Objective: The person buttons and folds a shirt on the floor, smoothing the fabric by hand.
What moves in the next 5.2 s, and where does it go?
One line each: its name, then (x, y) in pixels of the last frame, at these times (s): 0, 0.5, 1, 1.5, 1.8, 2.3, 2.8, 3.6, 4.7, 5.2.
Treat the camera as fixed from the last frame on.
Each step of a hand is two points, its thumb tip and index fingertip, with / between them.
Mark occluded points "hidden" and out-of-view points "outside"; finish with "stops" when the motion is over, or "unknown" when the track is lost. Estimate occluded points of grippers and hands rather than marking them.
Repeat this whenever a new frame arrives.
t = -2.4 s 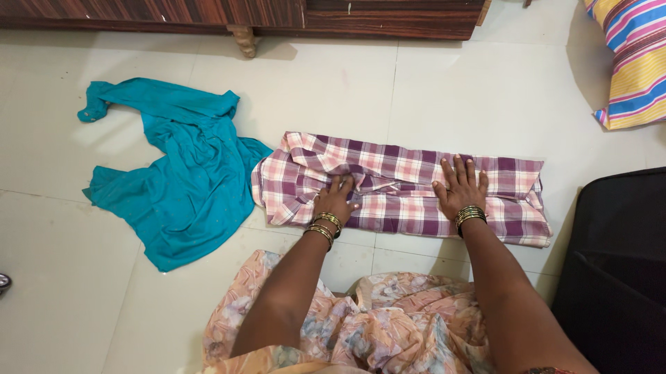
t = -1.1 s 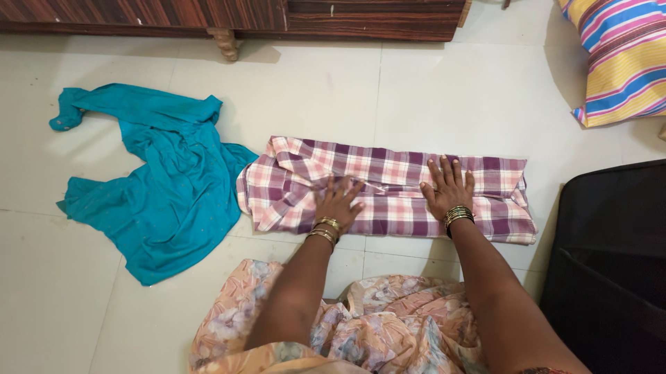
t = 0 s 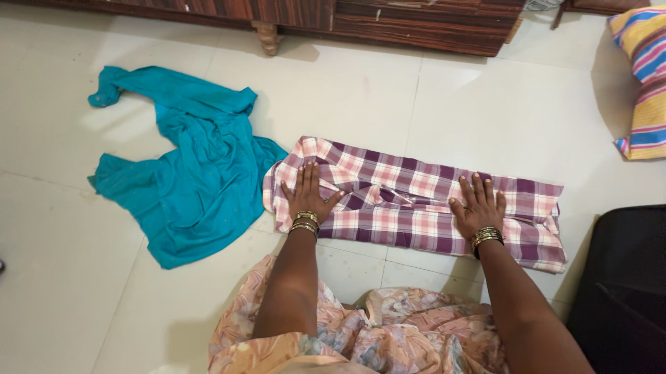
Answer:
purple and pink plaid shirt: (414, 203) (419, 202) (413, 209) (406, 207) (408, 207) (415, 212) (436, 200) (443, 212) (407, 201) (403, 201)
teal garment: (203, 166) (203, 166) (203, 166) (203, 166) (203, 166) (203, 166) (201, 166) (172, 213) stops
left hand: (342, 194)/(315, 164) (291, 190)/(289, 186) (313, 190)/(310, 182) (303, 155)/(309, 154) (292, 153)/(285, 144) (327, 217)/(320, 177) (272, 188)/(257, 165) (314, 183)/(302, 164) (368, 198)/(351, 174) (367, 197)/(349, 174)
right hand: (452, 200)/(462, 178) (453, 198)/(464, 175) (343, 180)/(349, 177) (319, 204)/(316, 191) (315, 208)/(315, 183) (320, 201)/(326, 173) (347, 188)/(352, 161) (366, 206)/(369, 183) (558, 193)/(557, 187) (539, 222)/(552, 223)

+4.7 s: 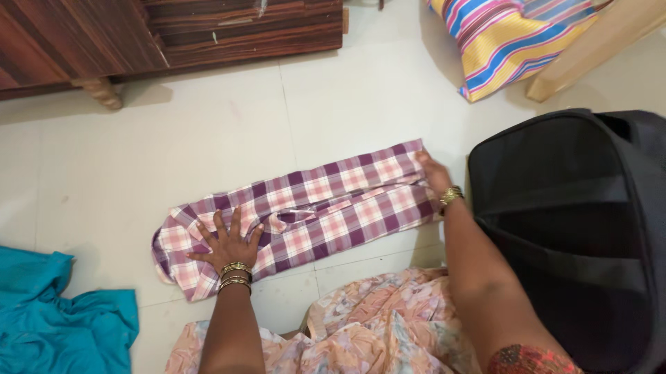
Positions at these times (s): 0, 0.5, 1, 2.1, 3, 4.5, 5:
left hand: (262, 227)/(237, 209) (261, 227)/(235, 210) (259, 226)/(234, 210) (251, 243)/(242, 239) (233, 243)/(224, 243) (268, 227)/(255, 206) (266, 227)/(253, 207)
right hand: (422, 161)/(421, 155) (419, 189)/(428, 186) (437, 176)/(444, 177) (384, 197)/(380, 192) (387, 190)/(390, 182) (421, 158)/(417, 147) (414, 181)/(423, 176)

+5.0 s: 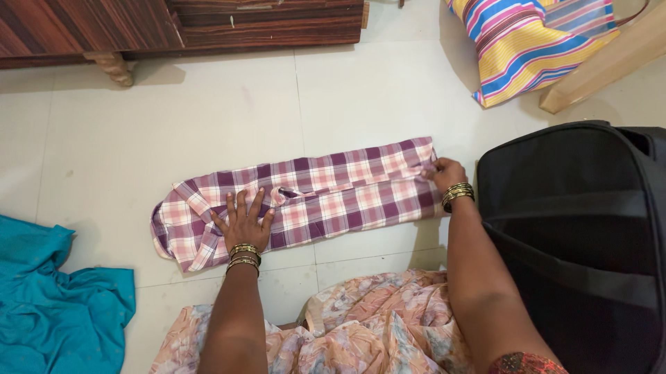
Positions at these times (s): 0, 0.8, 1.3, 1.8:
right hand: (422, 176)/(431, 173) (429, 173)/(438, 167) (424, 161)/(434, 165) (380, 165)/(386, 147)

